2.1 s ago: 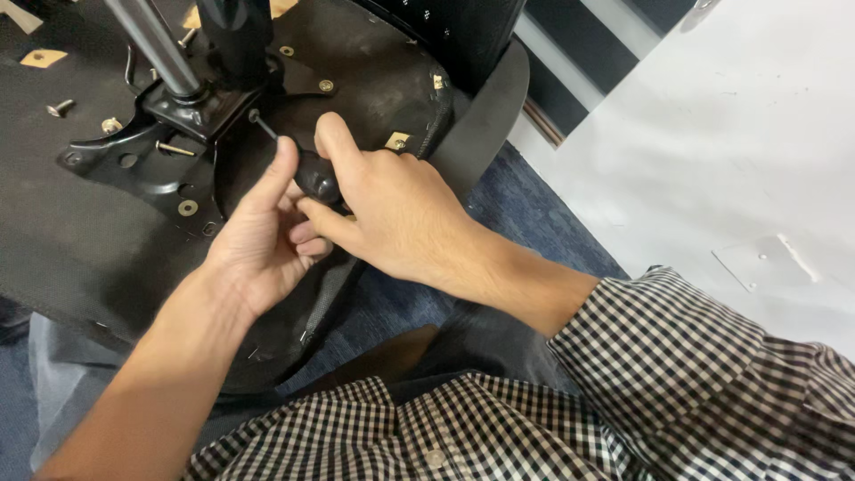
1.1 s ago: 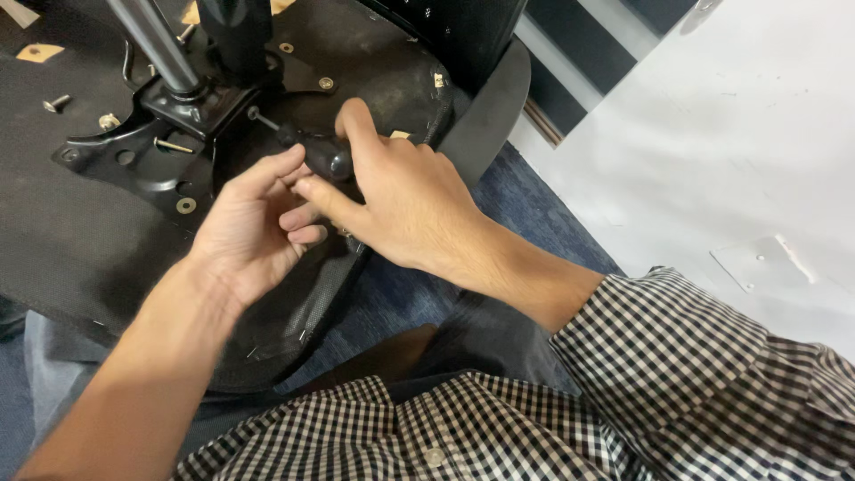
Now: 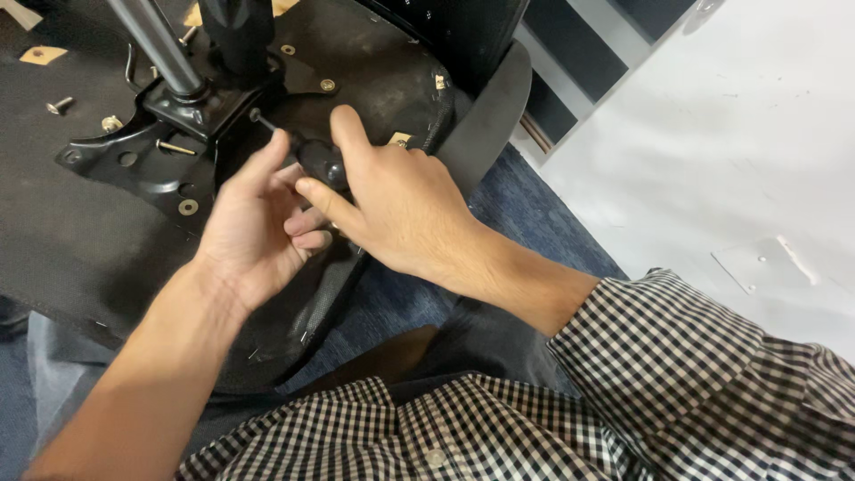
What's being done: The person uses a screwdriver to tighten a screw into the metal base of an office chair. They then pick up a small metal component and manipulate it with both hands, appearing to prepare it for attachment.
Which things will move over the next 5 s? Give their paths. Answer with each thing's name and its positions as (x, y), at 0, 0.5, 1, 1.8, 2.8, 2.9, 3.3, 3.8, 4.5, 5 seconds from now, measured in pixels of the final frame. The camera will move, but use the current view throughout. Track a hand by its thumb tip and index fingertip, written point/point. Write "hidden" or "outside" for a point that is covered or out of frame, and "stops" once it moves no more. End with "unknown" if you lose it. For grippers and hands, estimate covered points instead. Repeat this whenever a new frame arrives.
left hand: (277, 138)/(302, 173) (285, 145)/(296, 175) (272, 138)/(291, 171) (263, 133)/(305, 163) (289, 145)/(301, 167) (290, 139)/(299, 171) (288, 137)/(303, 167) (295, 145)/(301, 175) (299, 162)/(297, 184) (299, 154)/(297, 182)
right hand: (312, 185)/(346, 149) (307, 184)/(357, 158) (304, 188)/(351, 160) (294, 192)/(336, 149) (304, 184)/(339, 147) (314, 189)/(331, 151) (311, 185)/(329, 135) (310, 206)/(332, 144) (317, 198)/(345, 159) (318, 199)/(358, 163)

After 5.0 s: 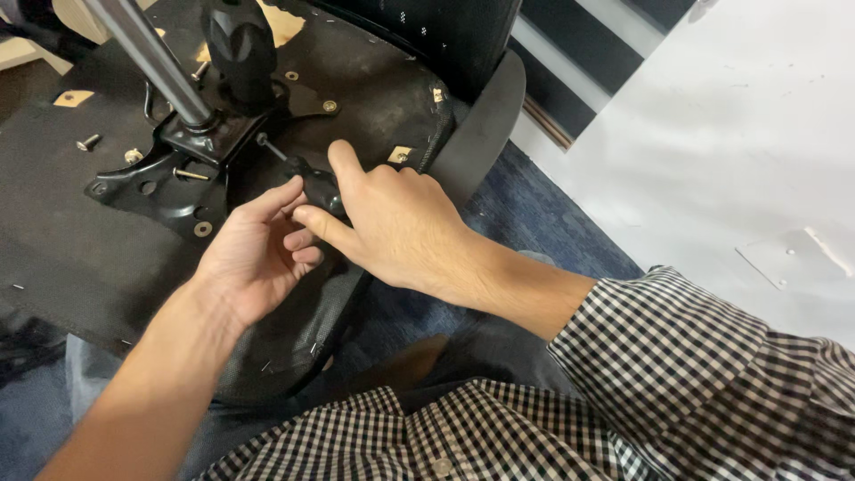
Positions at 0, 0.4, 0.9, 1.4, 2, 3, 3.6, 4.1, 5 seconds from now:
left hand: (295, 174)/(296, 202) (292, 178)/(292, 201) (295, 162)/(301, 189) (291, 155)/(291, 204) (285, 157)/(287, 192) (286, 172)/(296, 197) (278, 167)/(303, 190) (283, 160)/(287, 195) (277, 158)/(293, 193)
right hand: (313, 217)/(352, 180) (308, 208)/(343, 168) (313, 208)/(351, 168) (309, 204)/(327, 153) (308, 198)/(335, 151) (308, 201)/(342, 150) (321, 211)/(339, 168) (305, 204)/(340, 169) (298, 207)/(337, 173)

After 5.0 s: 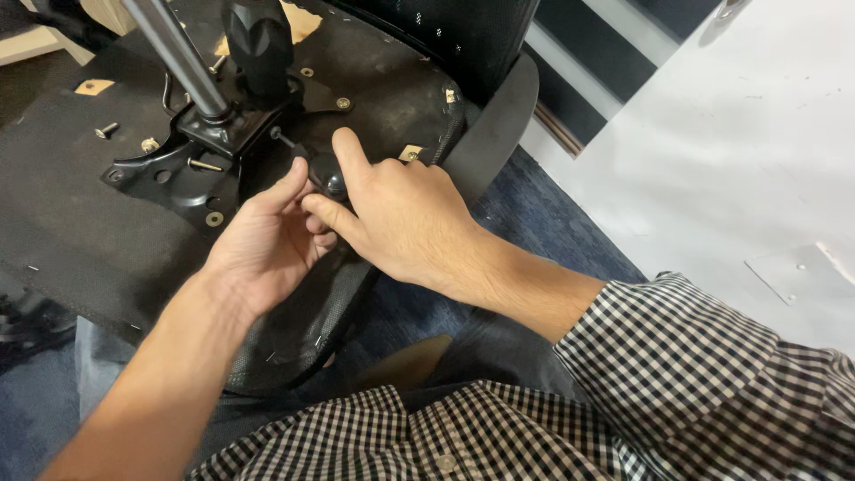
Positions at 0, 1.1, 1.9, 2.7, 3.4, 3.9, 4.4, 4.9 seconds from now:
black-handled screwdriver: (319, 170) (323, 182) (327, 183) (326, 177) (321, 189) (326, 182) stops
left hand: (295, 153)/(309, 188) (315, 163)/(315, 202) (313, 166)/(314, 207) (312, 174)/(312, 202) (317, 169)/(315, 210) (314, 166)/(316, 207) (304, 164)/(320, 200) (307, 171)/(312, 202)
right hand: (315, 202)/(353, 171) (321, 217)/(347, 171) (320, 220)/(353, 175) (316, 205)/(364, 178) (331, 238)/(342, 182) (329, 216)/(353, 174) (322, 213)/(363, 175) (321, 208)/(373, 194)

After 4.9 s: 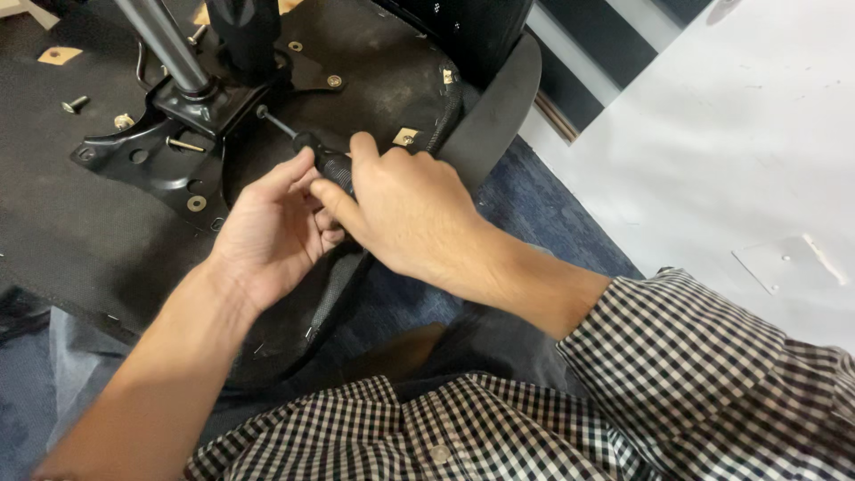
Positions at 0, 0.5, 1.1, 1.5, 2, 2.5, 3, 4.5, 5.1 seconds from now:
left hand: (302, 152)/(308, 186) (306, 157)/(320, 185) (323, 158)/(312, 194) (318, 155)/(326, 189) (308, 142)/(327, 177) (314, 141)/(317, 185) (308, 153)/(312, 195) (314, 152)/(320, 195) (303, 133)/(315, 184)
right hand: (317, 193)/(372, 178) (312, 212)/(352, 166) (339, 190)/(361, 172) (327, 187)/(366, 179) (325, 216)/(368, 178) (319, 197)/(351, 150) (326, 192)/(364, 161) (318, 190)/(364, 164) (319, 200)/(370, 188)

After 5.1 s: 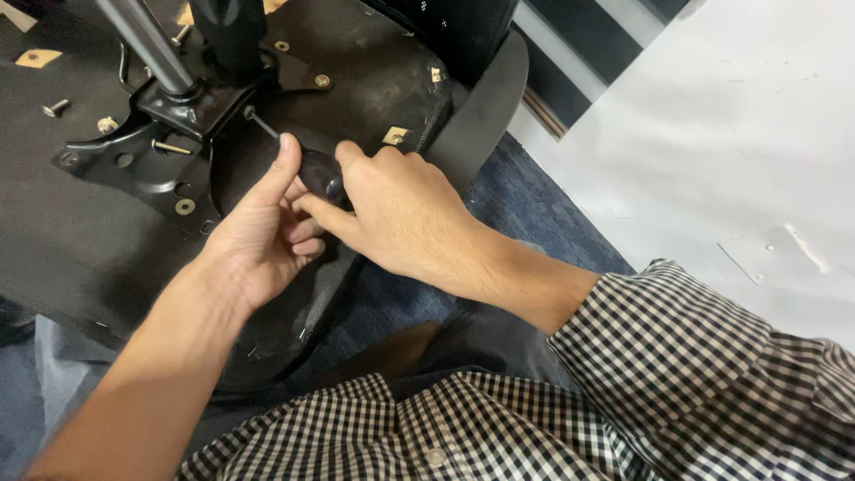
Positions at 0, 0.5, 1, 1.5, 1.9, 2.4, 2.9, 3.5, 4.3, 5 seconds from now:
left hand: (290, 133)/(303, 184) (285, 137)/(290, 196) (283, 124)/(280, 188) (279, 144)/(289, 172) (273, 127)/(273, 192) (292, 150)/(297, 181) (309, 150)/(303, 190) (312, 159)/(315, 193) (297, 162)/(309, 191) (293, 153)/(305, 193)
right hand: (306, 201)/(358, 187) (316, 202)/(317, 155) (315, 200)/(346, 168) (313, 191)/(357, 166) (310, 197)/(357, 174) (310, 180)/(365, 169) (308, 197)/(349, 168) (332, 206)/(343, 151) (317, 188)/(348, 170) (327, 216)/(347, 167)

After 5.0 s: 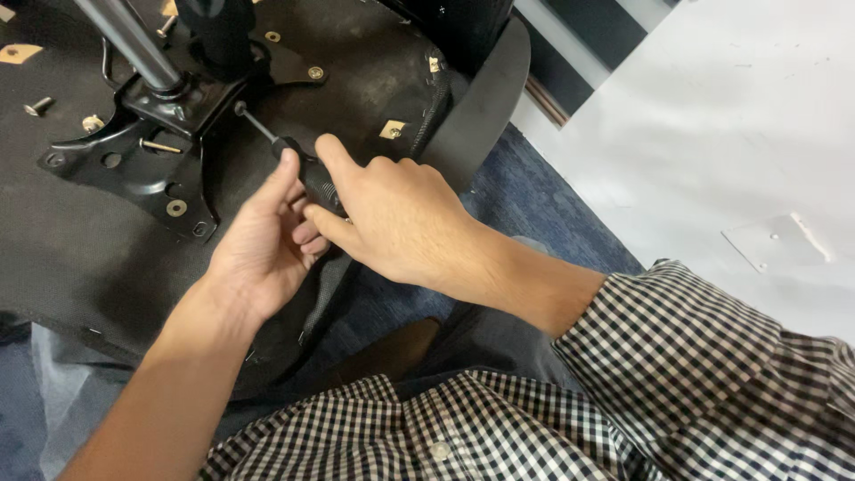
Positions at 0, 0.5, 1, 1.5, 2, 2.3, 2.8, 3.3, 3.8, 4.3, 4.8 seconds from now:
left hand: (288, 151)/(301, 192) (279, 155)/(291, 190) (284, 154)/(290, 194) (290, 157)/(298, 188) (298, 151)/(301, 193) (301, 164)/(303, 191) (282, 138)/(286, 192) (289, 136)/(300, 185) (306, 161)/(305, 188) (293, 150)/(298, 187) (301, 143)/(304, 188)
right hand: (323, 214)/(343, 164) (300, 220)/(334, 160) (308, 199)/(337, 165) (306, 183)/(327, 145) (300, 209)/(342, 162) (306, 178)/(350, 147) (297, 188)/(336, 149) (304, 190)/(320, 143) (307, 175)/(351, 159) (307, 199)/(346, 163) (312, 203)/(333, 145)

